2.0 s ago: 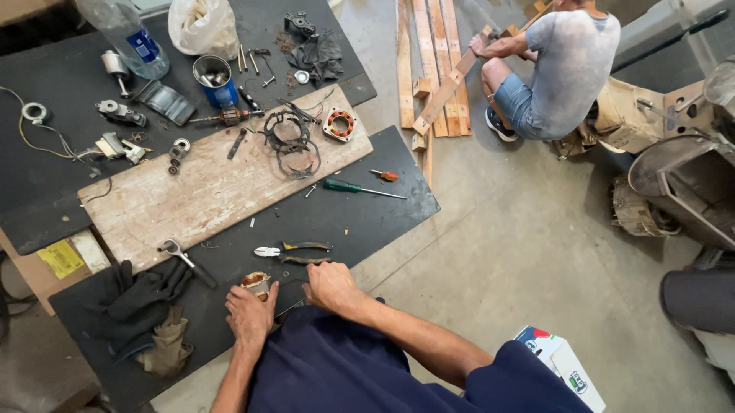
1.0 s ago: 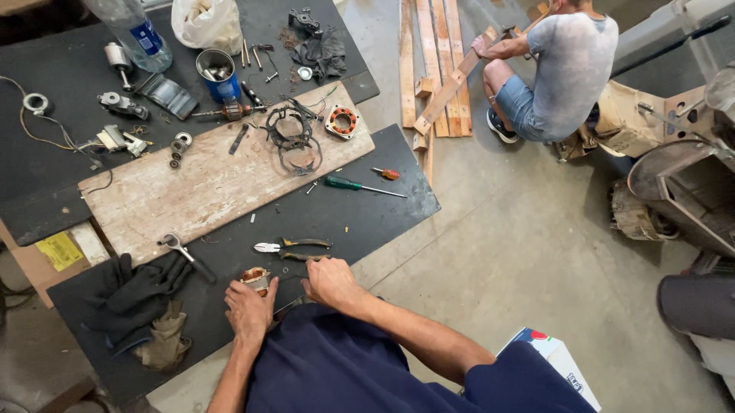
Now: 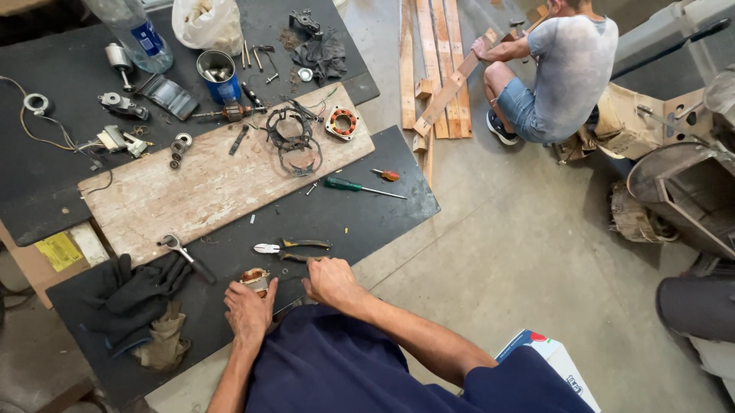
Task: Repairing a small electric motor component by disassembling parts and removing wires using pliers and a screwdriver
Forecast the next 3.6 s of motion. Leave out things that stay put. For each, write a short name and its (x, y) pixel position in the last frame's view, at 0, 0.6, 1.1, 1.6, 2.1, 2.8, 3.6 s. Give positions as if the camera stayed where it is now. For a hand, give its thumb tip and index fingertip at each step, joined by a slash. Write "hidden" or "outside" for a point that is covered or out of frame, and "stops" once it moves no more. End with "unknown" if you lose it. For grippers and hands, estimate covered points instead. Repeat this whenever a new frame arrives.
red-handled flat screwdriver: (301, 302) (301, 301) (302, 301) (302, 302) (301, 302) (332, 275) (323, 225)
left hand: (276, 280)/(239, 289) (276, 280)/(239, 289) (276, 280)/(239, 289) (276, 280)/(239, 289) (277, 280)/(239, 289) (274, 291)/(230, 291) (206, 325)/(201, 322)
right hand: (304, 281)/(316, 275) (304, 280)/(317, 274) (306, 279)/(318, 274) (306, 278)/(317, 274) (306, 277)/(318, 274) (333, 273)/(337, 262) (304, 254)/(304, 244)

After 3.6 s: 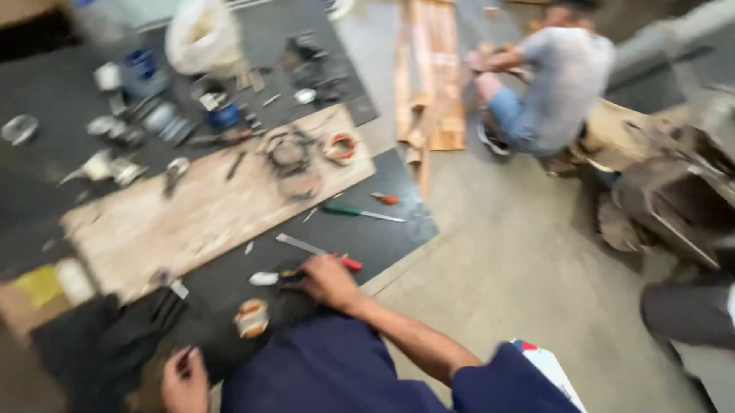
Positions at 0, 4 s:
left hand: (194, 351)/(188, 348) (175, 342)/(169, 336)
right hand: (300, 282)/(301, 272) (431, 260)/(427, 258)

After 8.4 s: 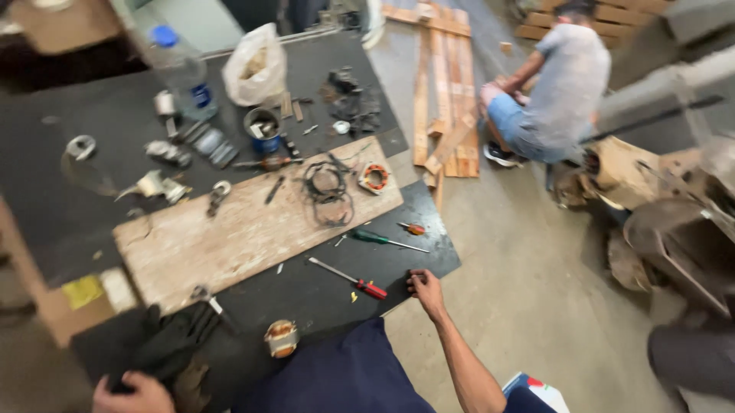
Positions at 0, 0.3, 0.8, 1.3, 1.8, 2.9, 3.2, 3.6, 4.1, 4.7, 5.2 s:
small motor stator with copper windings: (281, 338) (281, 338) (281, 338) (274, 334) (275, 331) (273, 325) (277, 325) (274, 329) stops
red-handled flat screwdriver: (349, 279) (349, 279) (344, 273) (341, 286) (306, 339) (294, 349) (296, 354) (278, 338) (291, 347) (284, 336) (275, 329)
left hand: (127, 381)/(107, 379) (120, 379)/(97, 378) (207, 364)/(200, 355) (286, 342)/(254, 321) (288, 340)/(266, 326) (287, 338)/(264, 321) (278, 341)/(263, 320) stops
right hand: (414, 275)/(410, 273) (408, 267)/(404, 265) (367, 281)/(372, 272) (362, 303)/(361, 296) (335, 351)/(318, 337) (316, 384)/(306, 358) (306, 377)/(301, 360) (286, 364)/(282, 344) (304, 365)/(304, 354) (292, 342)/(297, 341) (285, 329)/(296, 334)

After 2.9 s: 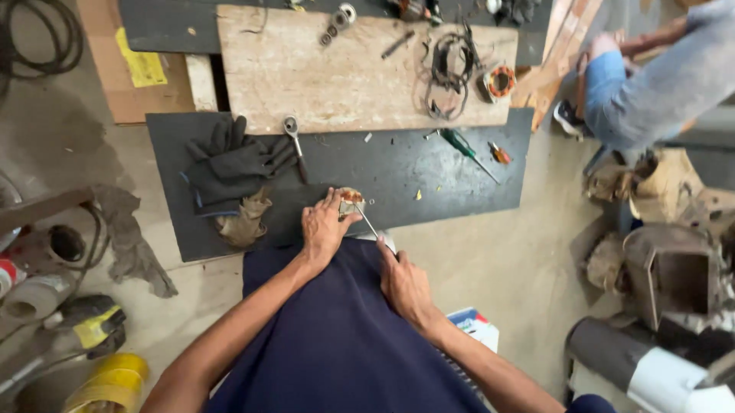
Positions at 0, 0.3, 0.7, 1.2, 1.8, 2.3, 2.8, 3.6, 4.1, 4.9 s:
red-handled flat screwdriver: (376, 233) (373, 237) (360, 216) (379, 231) (382, 218) (378, 209) (372, 192) (371, 231) stops
right hand: (387, 270)/(380, 244) (377, 260)/(373, 243) (360, 242)/(360, 223) (387, 250)/(384, 241) (390, 227)/(387, 227) (387, 213)/(391, 221) (379, 189)/(378, 193) (377, 254)/(374, 238) (375, 273)/(373, 238) (378, 261)/(370, 236)

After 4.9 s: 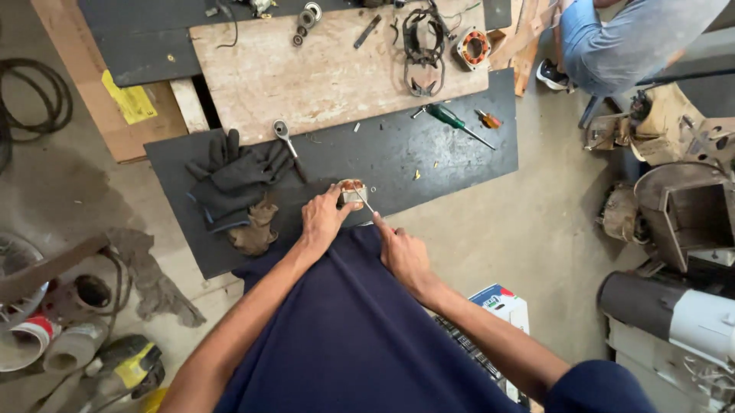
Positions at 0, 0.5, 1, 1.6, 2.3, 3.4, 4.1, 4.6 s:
red-handled flat screwdriver: (373, 212) (391, 218) (388, 197) (384, 201) (374, 216) (424, 193) (458, 165) (448, 168)
left hand: (360, 204)/(344, 186) (359, 204)/(341, 186) (358, 203)/(341, 186) (360, 202)/(343, 186) (357, 205)/(341, 188) (365, 220)/(341, 185) (366, 210)/(331, 183) (362, 212)/(341, 183)
right hand: (388, 240)/(376, 218) (391, 237)/(387, 218) (392, 206)/(389, 202) (386, 221)/(396, 210) (381, 240)/(375, 222) (428, 215)/(429, 206) (467, 183)/(465, 179) (457, 187)/(456, 184)

